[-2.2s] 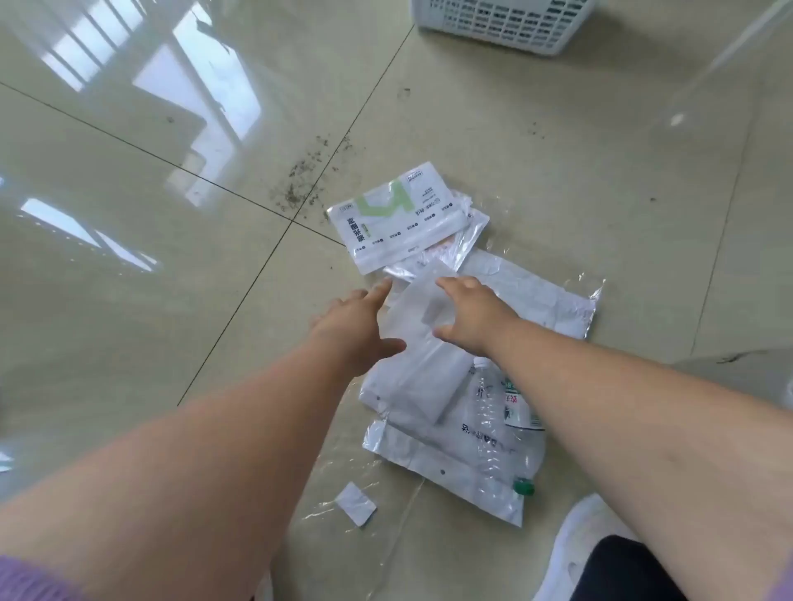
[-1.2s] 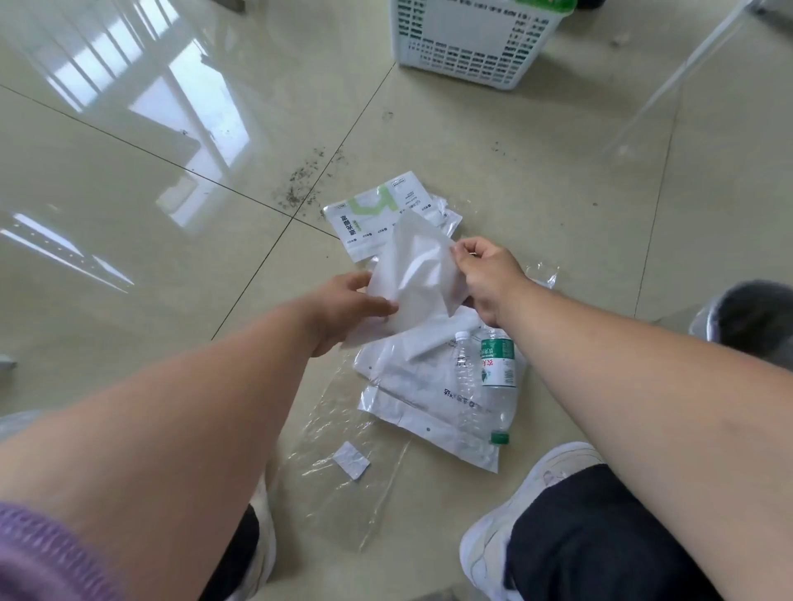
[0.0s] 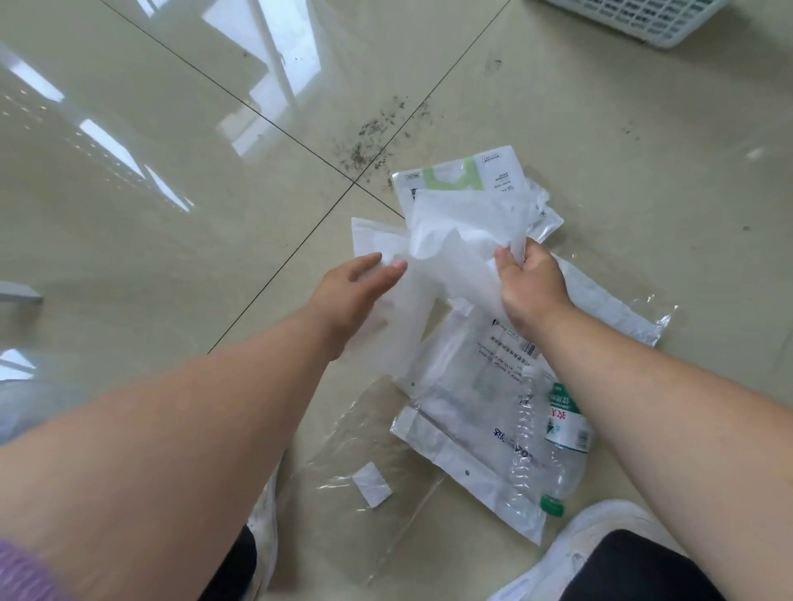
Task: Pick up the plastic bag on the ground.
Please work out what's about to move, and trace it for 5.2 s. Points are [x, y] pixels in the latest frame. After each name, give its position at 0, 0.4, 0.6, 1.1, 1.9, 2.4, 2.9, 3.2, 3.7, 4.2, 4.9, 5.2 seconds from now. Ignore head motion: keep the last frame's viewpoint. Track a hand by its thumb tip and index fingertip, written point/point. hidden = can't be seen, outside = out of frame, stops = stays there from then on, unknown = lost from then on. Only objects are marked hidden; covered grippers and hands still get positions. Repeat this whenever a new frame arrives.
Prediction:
translucent white plastic pouch: [387, 310] [375, 338] [377, 338] [383, 342] hidden hidden hidden hidden hidden hidden hidden hidden
translucent white plastic pouch: [465, 245] [416, 260] [395, 253] [379, 256] [392, 262] [361, 267] [367, 234] hidden hidden hidden hidden hidden
white packet with green logo: [461, 177] [461, 177] [461, 177] [477, 223] [455, 277] [406, 294] [406, 292] [426, 293] [414, 294] [434, 348] [432, 320] [452, 305]
thin frosted plastic bag: [440, 347] [440, 347] [440, 347] [440, 347] [440, 347] [440, 347] [472, 300] [408, 306] [394, 311] [366, 306] [360, 300] [364, 316]
white wrapper with orange cartoon: [541, 217] [541, 217] [541, 217] [541, 217] [541, 217] [541, 217] [541, 217] [541, 217] [512, 260] [407, 287] [400, 281] [407, 305]
clear bag with barcode sticker: [557, 210] [557, 210] [557, 210] [557, 210] [557, 210] [557, 210] [557, 210] [557, 210] [557, 210] [557, 210] [530, 241] [415, 308]
left hand: [410, 261]/[383, 251] [365, 289]/[361, 226] [351, 281]/[368, 229] [352, 299]/[346, 239] [416, 283]/[388, 238] [376, 298]/[352, 219] [403, 282]/[382, 255] [396, 300]/[405, 268] [384, 299]/[379, 275] [368, 305]/[369, 269] [367, 299]/[335, 252] [364, 317]/[376, 297]
right hand: [501, 248]/[494, 255] [455, 249]/[458, 254] [466, 252]/[481, 215] [471, 264]/[475, 272] [445, 258]/[449, 282] [466, 328]/[496, 282] [477, 252]/[483, 276] [446, 250]/[454, 268] [476, 285]/[480, 271] [453, 318]/[453, 266] [515, 266]/[500, 257] [431, 346]/[408, 347]

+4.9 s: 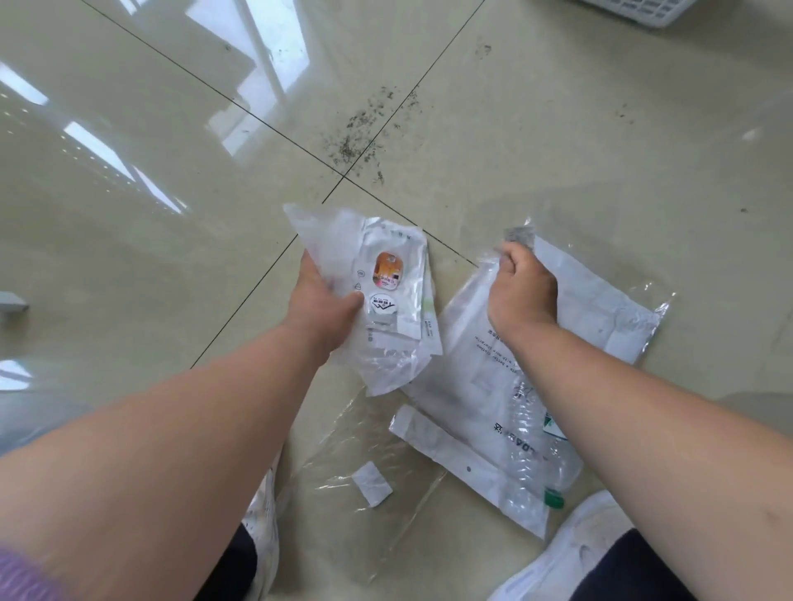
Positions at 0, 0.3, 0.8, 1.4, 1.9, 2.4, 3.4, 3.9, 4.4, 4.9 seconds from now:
white packet with green logo: [429, 316] [448, 301] [391, 336] [380, 319] [404, 326] [429, 334] [479, 324] [491, 333] [479, 317] hidden
thin frosted plastic bag: [353, 297] [355, 323] [314, 358] [306, 323] [292, 297] hidden hidden hidden hidden hidden
white wrapper with orange cartoon: [392, 278] [395, 320] [318, 383] [315, 349] [302, 310] [388, 278] [515, 289] [541, 307] [507, 278] [490, 264]
clear bag with barcode sticker: [527, 232] [410, 300] [350, 334] [340, 312] [336, 289] [392, 271] [446, 279] [465, 300] [445, 280] [438, 261]
clear bag with white sticker: [370, 483] [370, 483] [370, 483] [359, 460] [396, 259] [405, 310] [446, 330] [453, 346] [437, 331] [431, 312]
large white printed plastic bag: [508, 378] [508, 378] [508, 378] [508, 378] [508, 378] [508, 378] [508, 378] [508, 378] [508, 378] [563, 363]
clear bottle with white cap: [524, 444] [524, 444] [524, 444] [524, 444] [524, 444] [524, 444] [524, 444] [632, 455] [640, 428] [640, 428]
bottle with green label and cap: [561, 446] [561, 446] [561, 446] [561, 446] [561, 446] [561, 446] [561, 446] [705, 481] [726, 438] [726, 438]
left hand: [361, 296]/[326, 249] [358, 315]/[370, 294] [321, 360]/[325, 338] [313, 336]/[315, 328] [311, 322]/[320, 300] [359, 276]/[376, 286] [414, 322]/[431, 291] [428, 333]/[435, 324] [407, 319]/[414, 304] [407, 297]/[415, 283]
right hand: [511, 258]/[496, 249] [427, 342]/[404, 344] [395, 442]/[408, 379] [398, 449]/[390, 449] [421, 287]/[408, 278] [435, 301]/[404, 297] [536, 360]/[602, 329] [603, 395]/[650, 360] [513, 363]/[555, 318] [546, 342]/[538, 322]

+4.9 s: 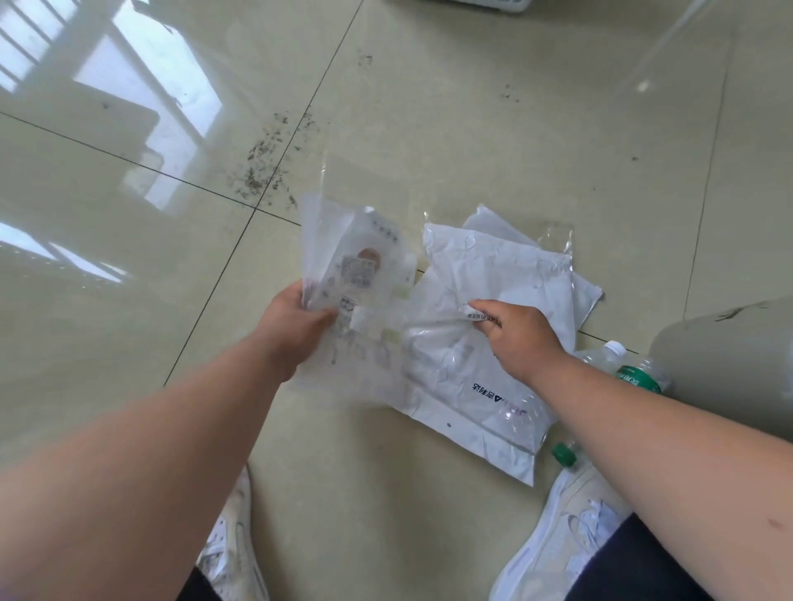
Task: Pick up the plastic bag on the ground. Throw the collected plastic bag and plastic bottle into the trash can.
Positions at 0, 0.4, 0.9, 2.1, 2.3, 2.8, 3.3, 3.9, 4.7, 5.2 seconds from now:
white wrapper with orange cartoon: [363, 266] [350, 255] [341, 260] hidden hidden hidden hidden hidden hidden hidden
clear bag with barcode sticker: [357, 271] [341, 259] [333, 261] hidden hidden hidden hidden hidden hidden hidden
clear bag with white sticker: [365, 322] [343, 315] [320, 326] hidden hidden hidden hidden hidden hidden hidden
large white printed plastic bag: [481, 341] [467, 314] [423, 308] [350, 309] [310, 297] [318, 284] [384, 302] [394, 310] [388, 340] [412, 313]
plain white plastic bag: [582, 291] [582, 291] [582, 291] [506, 311] [493, 317] [448, 279] [426, 245] [353, 274] hidden hidden
left hand: [336, 313]/[342, 297] [306, 296]/[316, 283] [294, 292]/[309, 286] [289, 305]/[289, 283] [248, 294]/[246, 274] [255, 285]/[258, 266] [332, 281]/[330, 280] [363, 287]/[366, 286] [373, 275]/[372, 266] [385, 247]/[407, 265]
right hand: [482, 323]/[471, 306] [468, 294]/[455, 279] [427, 287]/[412, 272] [498, 328]/[492, 310] [501, 317]/[496, 311] [477, 264]/[459, 260] [459, 231]/[440, 227] [354, 330]/[371, 288] [395, 311]/[390, 285] [435, 283]/[437, 280]

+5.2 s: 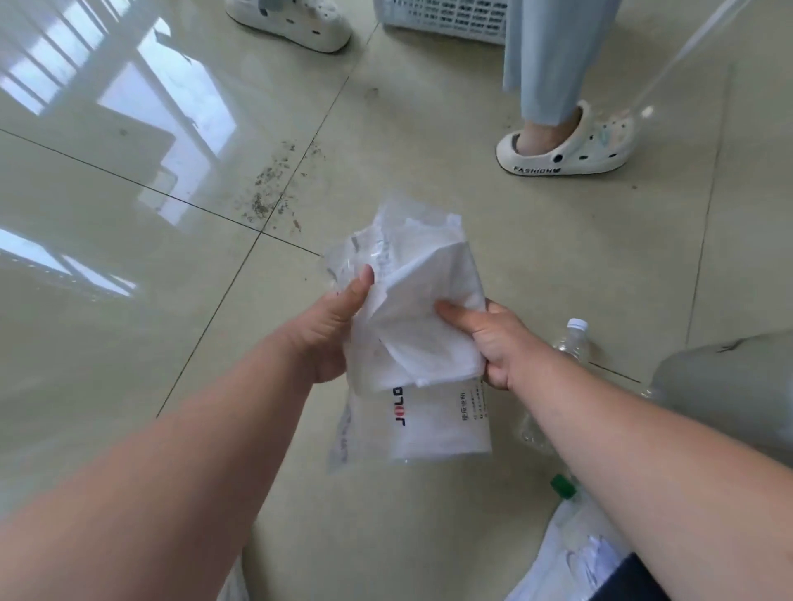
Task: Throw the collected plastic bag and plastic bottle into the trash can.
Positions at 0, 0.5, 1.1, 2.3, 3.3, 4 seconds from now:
large white printed plastic bag: [411, 341] [400, 351] [421, 381] [630, 346] outside outside
clear bottle with white cap: [558, 378] [555, 403] [394, 347] hidden outside outside
bottle with green label and cap: [572, 480] [572, 480] [572, 480] outside outside outside
left hand: [384, 279]/[408, 293] [392, 328]/[380, 314] [413, 315]/[422, 322] [718, 167]/[658, 166] outside outside
right hand: [434, 312]/[437, 308] [534, 322]/[571, 308] [393, 319]/[411, 296] outside/[741, 134] outside outside

